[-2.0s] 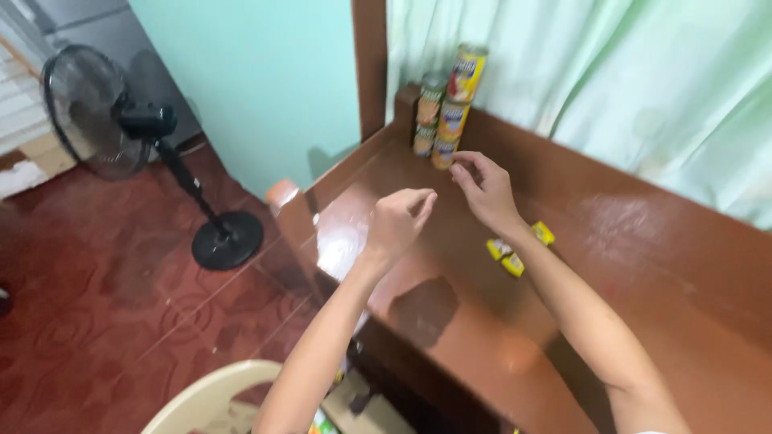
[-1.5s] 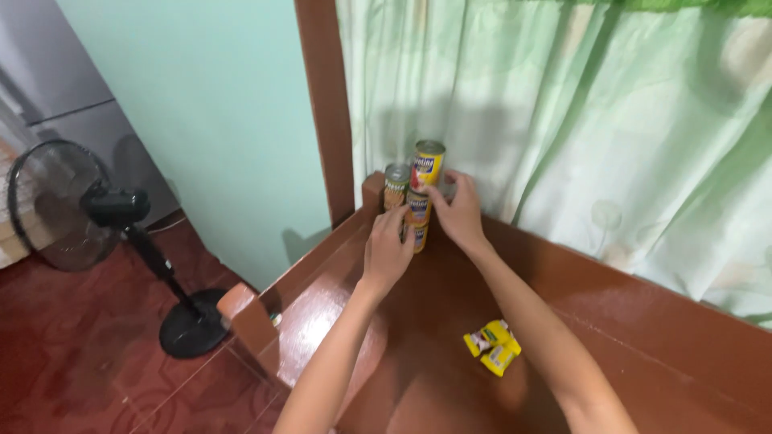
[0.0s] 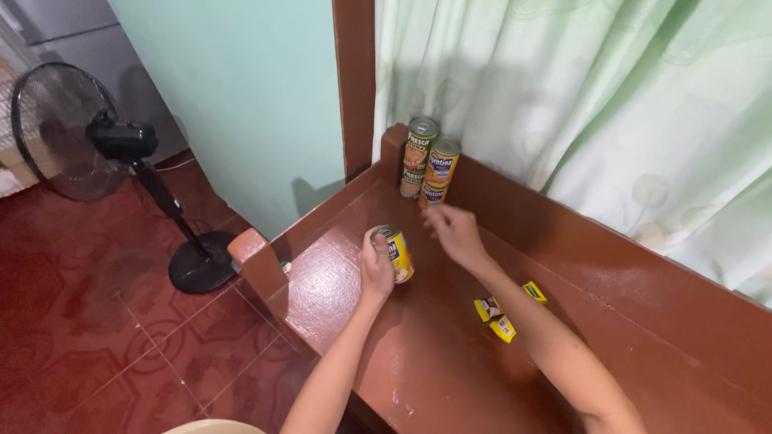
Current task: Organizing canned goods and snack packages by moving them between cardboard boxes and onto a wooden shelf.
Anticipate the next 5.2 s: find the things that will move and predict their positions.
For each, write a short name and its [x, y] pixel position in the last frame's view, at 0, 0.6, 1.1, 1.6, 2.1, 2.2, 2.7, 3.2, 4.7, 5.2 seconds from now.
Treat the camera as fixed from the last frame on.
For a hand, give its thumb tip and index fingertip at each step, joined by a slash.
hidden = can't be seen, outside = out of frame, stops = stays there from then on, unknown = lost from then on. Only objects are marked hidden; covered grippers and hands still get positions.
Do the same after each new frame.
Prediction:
yellow Argentina can: [393, 254] [387, 265] [383, 268] [320, 339] outside outside outside outside outside outside
yellow-orange Argentina can: [442, 163] [436, 166] [434, 216] [362, 323] [218, 424] outside outside outside outside outside
left hand: [381, 234]/[387, 231] [367, 240]/[387, 241] [360, 239]/[383, 243] [296, 293]/[322, 309] [146, 402]/[198, 401] [128, 421]/[183, 414] outside outside outside outside
right hand: [430, 212]/[425, 216] [418, 170]/[463, 158] [424, 212]/[454, 208] [351, 318]/[379, 300] [208, 414]/[245, 376] [191, 432]/[226, 393] outside outside outside outside

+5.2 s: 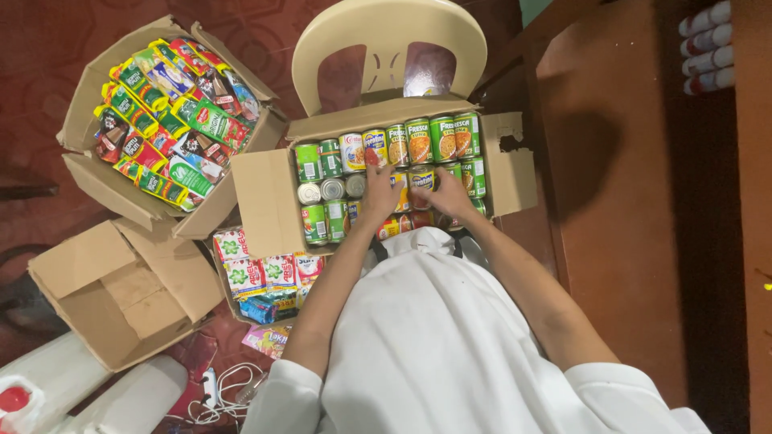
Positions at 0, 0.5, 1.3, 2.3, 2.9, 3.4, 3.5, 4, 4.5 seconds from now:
yellow Argentina can: [398, 193] [399, 191] [403, 193] [479, 277] hidden hidden hidden hidden hidden
yellow-orange Argentina can: [421, 188] [421, 189] [422, 191] [420, 234] stops
left hand: [401, 184]/[391, 168] [402, 183]/[393, 170] [404, 222]/[404, 164] [680, 154]/[746, 103] outside outside outside outside outside
right hand: [413, 189]/[431, 174] [424, 189]/[429, 178] [427, 197]/[433, 173] outside outside outside outside outside outside

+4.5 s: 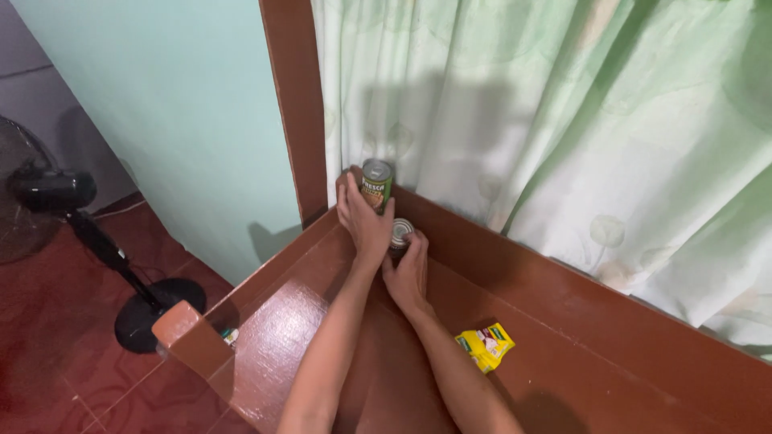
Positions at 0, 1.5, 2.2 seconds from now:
yellow-orange Argentina can: [401, 237] [331, 305] outside
green Fresca can: [375, 186] [222, 419] outside
left hand: [391, 201]/[348, 173] [190, 396]/[242, 371] outside
right hand: [383, 252]/[407, 233] [357, 269]/[334, 276] outside

